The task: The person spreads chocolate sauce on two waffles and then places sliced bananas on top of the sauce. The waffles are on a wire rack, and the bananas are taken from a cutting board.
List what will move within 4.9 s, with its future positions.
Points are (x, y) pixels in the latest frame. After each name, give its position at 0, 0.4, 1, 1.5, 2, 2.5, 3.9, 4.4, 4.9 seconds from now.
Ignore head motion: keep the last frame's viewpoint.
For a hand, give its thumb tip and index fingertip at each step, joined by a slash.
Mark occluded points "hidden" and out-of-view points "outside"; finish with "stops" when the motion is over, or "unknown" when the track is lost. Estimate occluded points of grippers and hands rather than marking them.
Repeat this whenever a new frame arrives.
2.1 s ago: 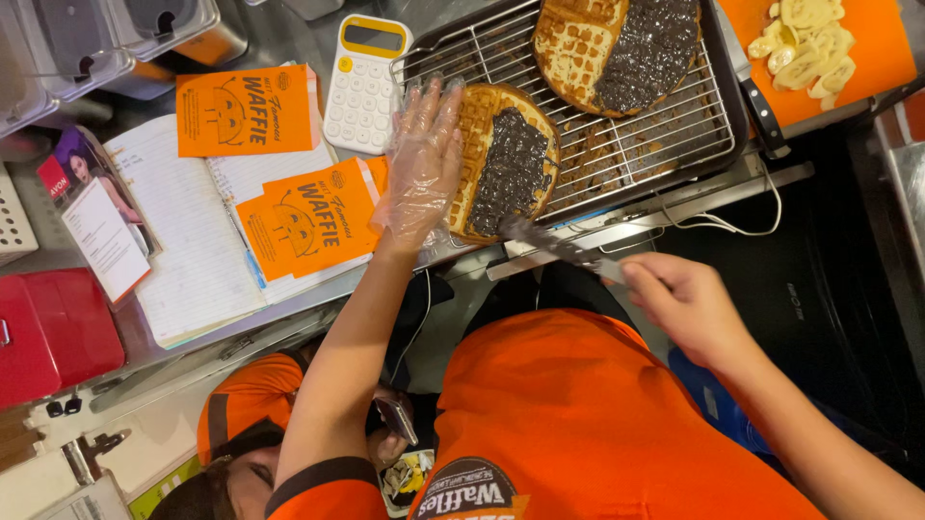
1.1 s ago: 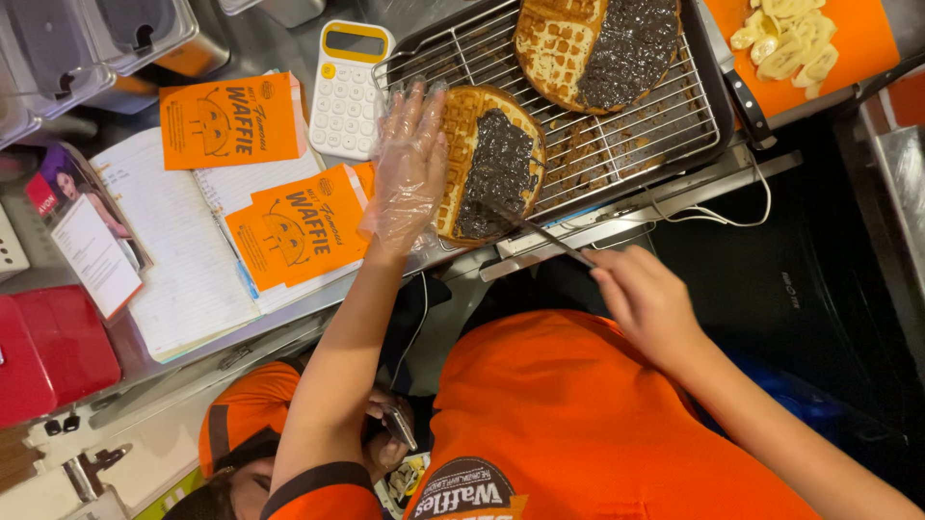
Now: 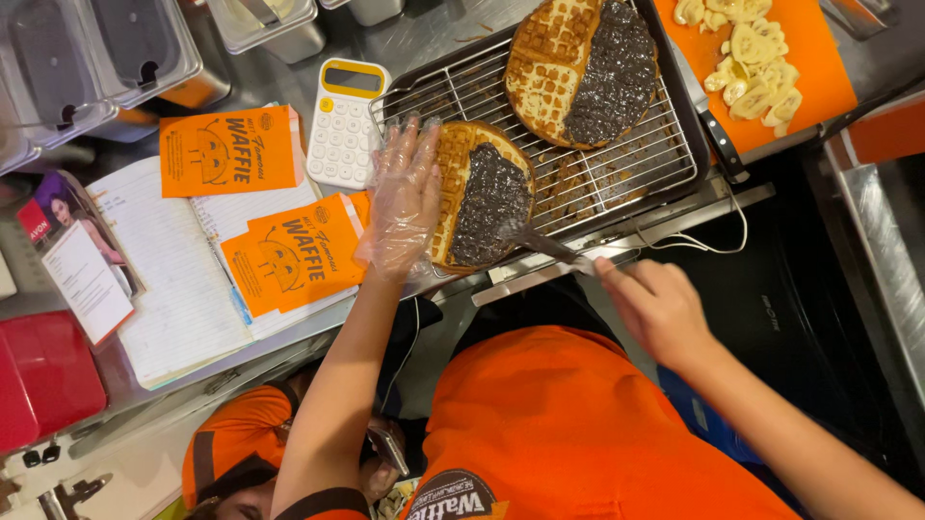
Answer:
round waffle half coated in chocolate: (468, 196) (468, 199) (463, 202) (463, 201) (479, 223) (469, 177) stops
metal spreading spatula: (556, 250) (536, 243) (571, 220) (578, 206) outside outside (549, 137) (572, 146) (539, 146)
left hand: (434, 169)/(436, 125) (436, 170)/(436, 128) (434, 172)/(435, 129) (432, 173)/(419, 128) (449, 188)/(424, 167) (415, 147)/(397, 122) (442, 142)/(441, 101) stops
right hand: (610, 285)/(600, 264) (600, 268)/(571, 240) (618, 259)/(606, 231) (634, 236)/(620, 220) outside outside (612, 163)/(587, 136) (645, 180)/(608, 147) (598, 187)/(563, 148)

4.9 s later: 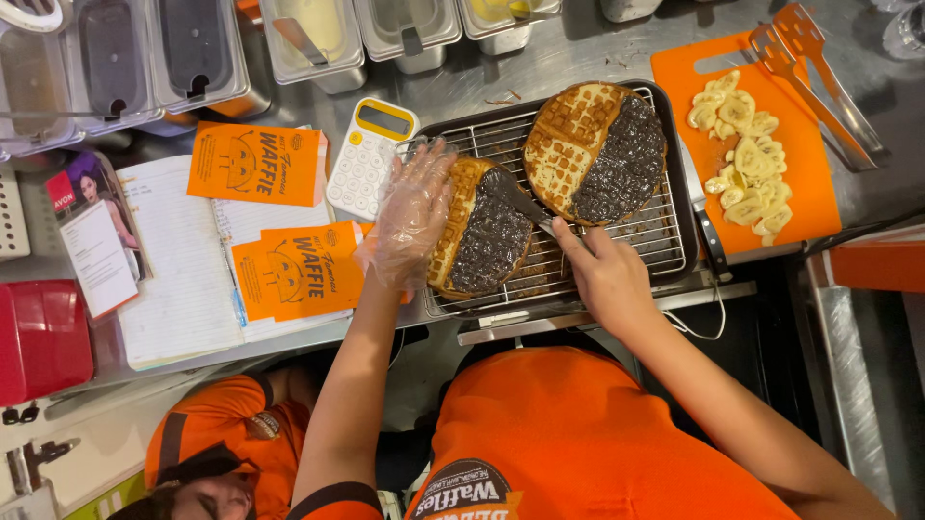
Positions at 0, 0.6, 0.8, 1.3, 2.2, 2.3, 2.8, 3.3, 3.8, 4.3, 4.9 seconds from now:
metal spreading spatula: (533, 212) (528, 212) (525, 211) (529, 219) (549, 231) (555, 239) (515, 291) (481, 306) (506, 313) (514, 305) (549, 297)
right hand: (579, 259)/(554, 220) (576, 263)/(551, 224) (570, 258)/(555, 222) (573, 266)/(557, 234) (595, 285)/(574, 246) (605, 299)/(582, 260) (564, 347)/(541, 309) (540, 352)/(514, 318) (551, 335)/(540, 323) (556, 321)/(552, 333) (595, 318)/(588, 323)

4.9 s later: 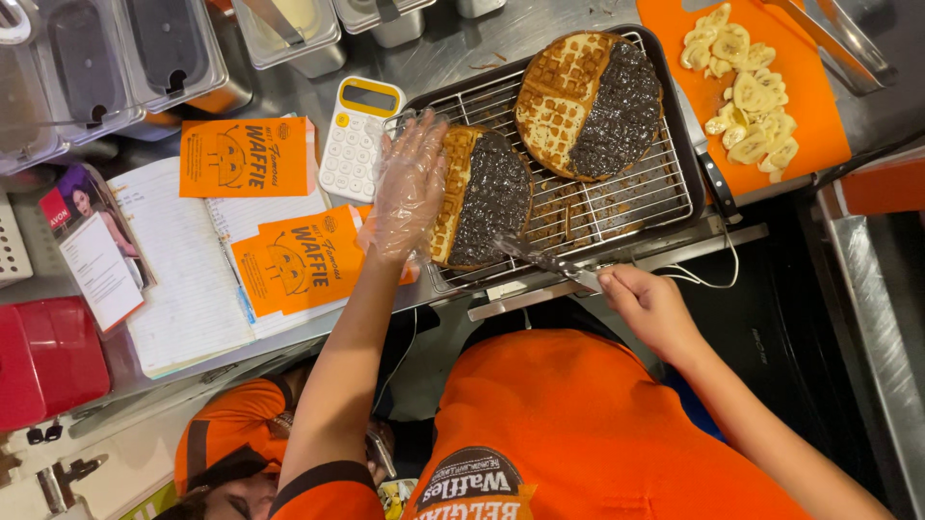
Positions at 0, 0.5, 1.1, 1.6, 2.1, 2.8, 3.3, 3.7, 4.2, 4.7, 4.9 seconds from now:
round waffle half coated in chocolate: (465, 196) (468, 196) (467, 196) (451, 198) (440, 201) (441, 186) (499, 187) stops
metal spreading spatula: (558, 264) (578, 257) (541, 210) outside hidden hidden hidden hidden hidden hidden hidden
black-handled knife: (702, 152) (702, 152) (702, 152) (702, 152) (702, 152) (690, 151) (741, 228) (767, 242) (792, 240) (786, 229) (789, 244)
left hand: (442, 161)/(446, 123) (442, 160)/(445, 121) (440, 163)/(442, 124) (419, 162)/(395, 128) (406, 177)/(376, 169) (384, 166)/(375, 169) (507, 152)/(505, 134) (760, 165)/(757, 134) (752, 136)/(743, 128) (636, 51)/(630, 45) (643, 45)/(642, 49)
right hand: (608, 280)/(601, 287) (628, 267)/(615, 280) (592, 223)/(590, 245) outside outside (693, 197)/(706, 152) (741, 277)/(747, 248) (771, 286)/(772, 262) (804, 284)/(799, 257) (800, 277)/(793, 250) (803, 292)/(794, 268)

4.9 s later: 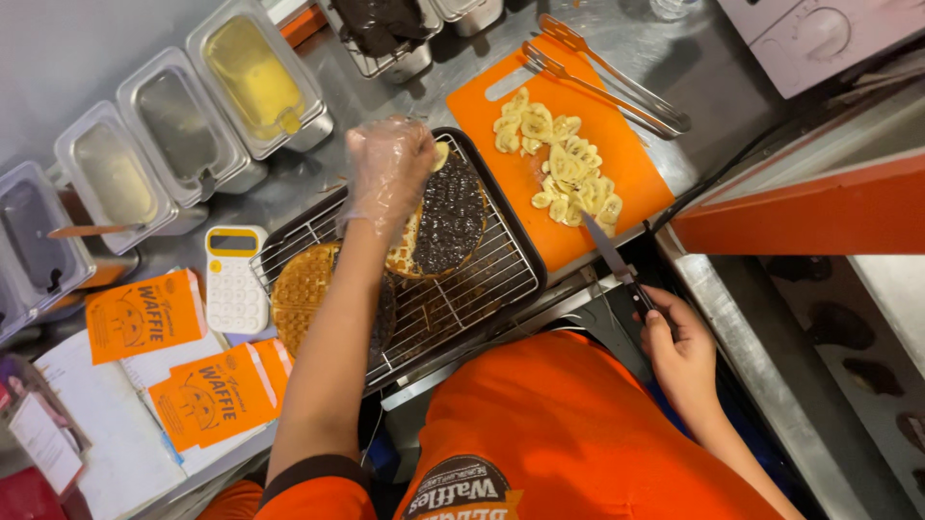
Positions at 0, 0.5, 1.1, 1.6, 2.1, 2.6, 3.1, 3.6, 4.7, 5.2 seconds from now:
black-handled knife: (624, 274) (616, 277) (624, 271) (608, 275) (629, 280) (629, 275) (629, 267) (544, 225) (586, 248) (596, 260)
pair of banana slices: hidden hidden hidden hidden hidden hidden (528, 180) (466, 174) (466, 185) (466, 185)
left hand: (432, 150)/(431, 154) (562, 216)/(564, 208) (524, 174)/(528, 167) (445, 160)/(439, 167) (571, 207)/(555, 192) (587, 207)/(563, 196) (532, 184)/(528, 187) (466, 184)/(444, 187) (427, 182)/(424, 185) (537, 213)/(542, 197)
right hand: (649, 315)/(640, 293) (639, 315)/(631, 293) (648, 310)/(638, 286) (634, 309)/(623, 289) (651, 318)/(643, 297) (645, 310)/(643, 283) (653, 305)/(649, 278) (576, 255)/(568, 231) (615, 286)/(610, 259) (621, 290)/(610, 270)

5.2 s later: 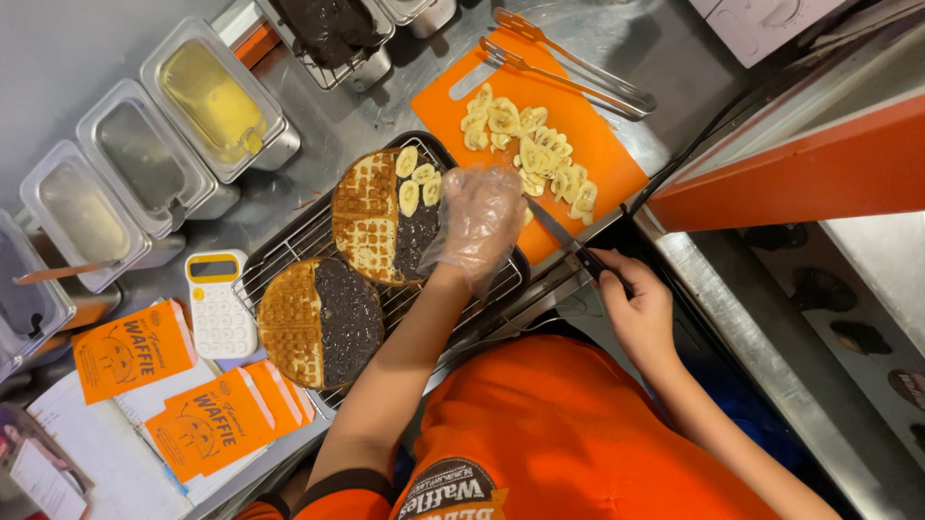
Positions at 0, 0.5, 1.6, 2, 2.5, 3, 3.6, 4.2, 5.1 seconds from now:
black-handled knife: (577, 248) (577, 250) (586, 263) (598, 260) (509, 248) (501, 240) (641, 266) (636, 253) (606, 254)
oval banana slice: (513, 212) (513, 212) hidden hidden (418, 226) stops
clump of banana slices: hidden hidden hidden hidden (592, 198) (592, 198) (592, 198) (585, 185) (457, 206)
left hand: (516, 205)/(519, 189) (447, 209)/(441, 211) (515, 222)/(522, 207) (433, 198)/(433, 201) (425, 209)/(411, 208) (416, 223)/(409, 217) (557, 210)/(571, 198) (592, 202)/(580, 174) (460, 213)/(464, 202)
right hand: (606, 275)/(593, 256) (609, 278)/(595, 257) (619, 289)/(606, 271) (632, 291)/(614, 271) (545, 263)/(531, 243) (537, 259)/(525, 236) (664, 300)/(652, 279) (663, 286)/(651, 262) (643, 288)/(628, 264)

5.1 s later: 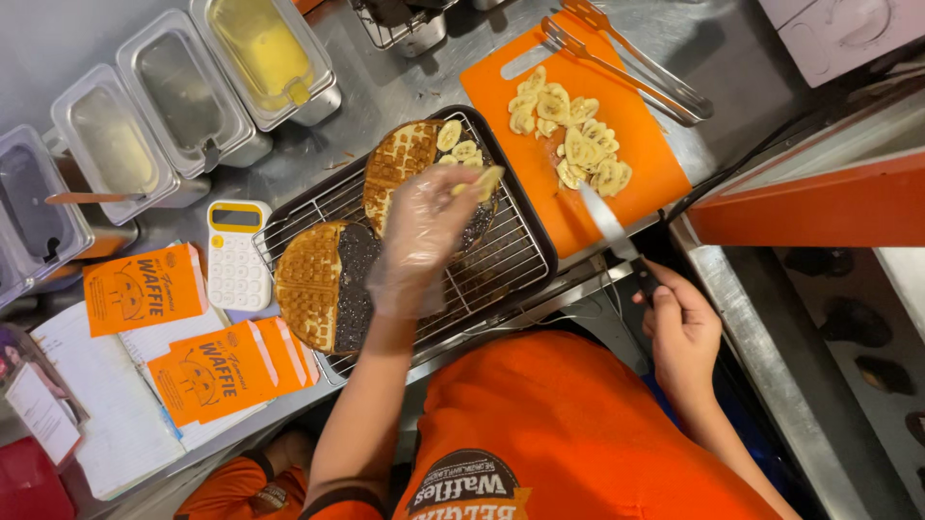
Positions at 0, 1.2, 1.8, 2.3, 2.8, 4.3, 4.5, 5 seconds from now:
black-handled knife: (627, 251) (559, 258) (649, 262) (651, 262) (657, 263) (641, 251) (645, 259) (561, 279)
clump of banana slices: (486, 182) (482, 212) stops
oval banana slice: hidden hidden hidden hidden (541, 122) (445, 234) hidden hidden
oval banana slice: hidden hidden hidden hidden hidden hidden (523, 152) (480, 231)
left hand: (489, 188)/(495, 178) (455, 198)/(452, 194) (594, 184)/(607, 157) (567, 140)/(577, 123) (541, 131)/(539, 127) (581, 161)/(578, 155) (531, 164)/(518, 170) (472, 226)/(470, 220)
right hand: (660, 289)/(648, 263) (596, 284)/(585, 258) (672, 296)/(659, 275) (678, 299)/(667, 276) (681, 294)/(669, 272) (667, 284)/(657, 261) (670, 289)/(657, 266) (599, 300)/(581, 280)

